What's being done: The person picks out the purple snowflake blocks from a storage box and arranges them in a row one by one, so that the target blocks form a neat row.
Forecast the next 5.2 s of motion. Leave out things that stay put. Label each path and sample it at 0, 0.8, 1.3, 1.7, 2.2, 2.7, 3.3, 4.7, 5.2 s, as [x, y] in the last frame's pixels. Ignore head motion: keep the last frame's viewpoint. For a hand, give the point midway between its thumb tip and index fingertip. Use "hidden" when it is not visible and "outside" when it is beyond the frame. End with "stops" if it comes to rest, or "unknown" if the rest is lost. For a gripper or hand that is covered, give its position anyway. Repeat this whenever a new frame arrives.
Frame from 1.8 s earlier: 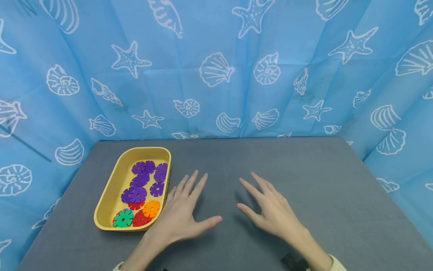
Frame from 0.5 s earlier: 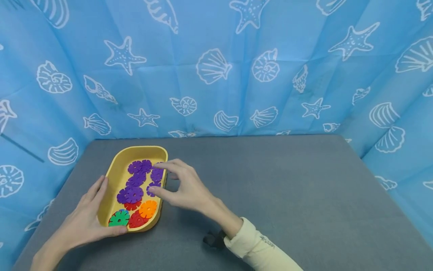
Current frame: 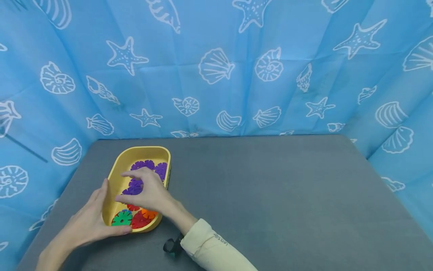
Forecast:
purple snowflake block: [135, 191] [131, 197] [131, 201] [128, 199] [133, 190] [158, 181] [180, 178] [183, 182] [182, 183]
right hand: [123, 187] [134, 204] [132, 205] [126, 202] [131, 190] [155, 180] [178, 178] [181, 182] [182, 183]

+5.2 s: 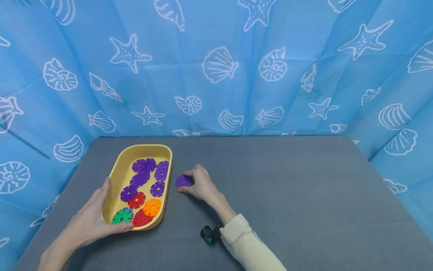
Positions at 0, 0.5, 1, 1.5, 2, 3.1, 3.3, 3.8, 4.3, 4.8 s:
purple snowflake block: [129, 193] [129, 193] [129, 193] [129, 193] [128, 193] [127, 198] [126, 199] [127, 198] [122, 193] [120, 186]
right hand: [184, 182] [175, 170] [139, 173] [120, 188] [128, 193] [128, 200] [129, 203] [130, 205] [123, 198] [122, 187]

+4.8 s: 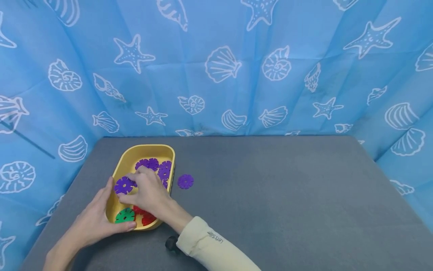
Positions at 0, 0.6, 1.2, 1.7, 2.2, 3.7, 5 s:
purple snowflake block: [124, 186] [148, 180] [174, 177] [188, 176] [195, 178] [201, 178] [202, 180]
right hand: [126, 187] [152, 181] [176, 177] [190, 178] [197, 179] [198, 177] [151, 193]

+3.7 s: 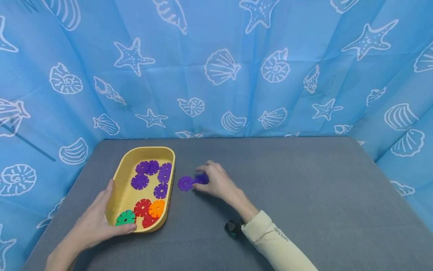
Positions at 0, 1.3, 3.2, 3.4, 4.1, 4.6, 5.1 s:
purple snowflake block: [161, 191] hidden hidden hidden [136, 205] [134, 200] [143, 185]
right hand: [198, 179] [151, 195] unknown

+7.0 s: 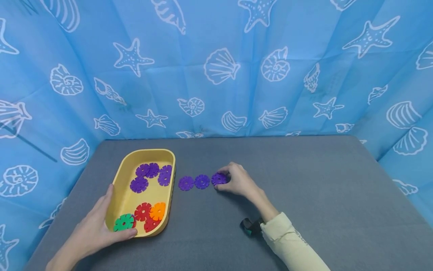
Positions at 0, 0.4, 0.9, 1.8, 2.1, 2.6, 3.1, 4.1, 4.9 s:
purple snowflake block: [139, 184] [139, 184] [139, 184] [139, 184] [139, 184] [139, 184] [137, 186] [131, 205] [129, 203]
right hand: [221, 181] [220, 180] [220, 180] [168, 167] [145, 172] [129, 184] [137, 192] [133, 207] [132, 206]

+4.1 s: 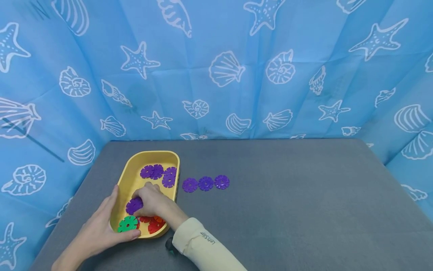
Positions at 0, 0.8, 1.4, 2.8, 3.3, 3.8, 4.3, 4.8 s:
purple snowflake block: [135, 205] [133, 203] [131, 196] [201, 175] [232, 178] [240, 181] stops
right hand: [137, 207] [137, 206] [133, 196] [202, 176] [235, 178] [242, 181] [235, 175] [181, 165]

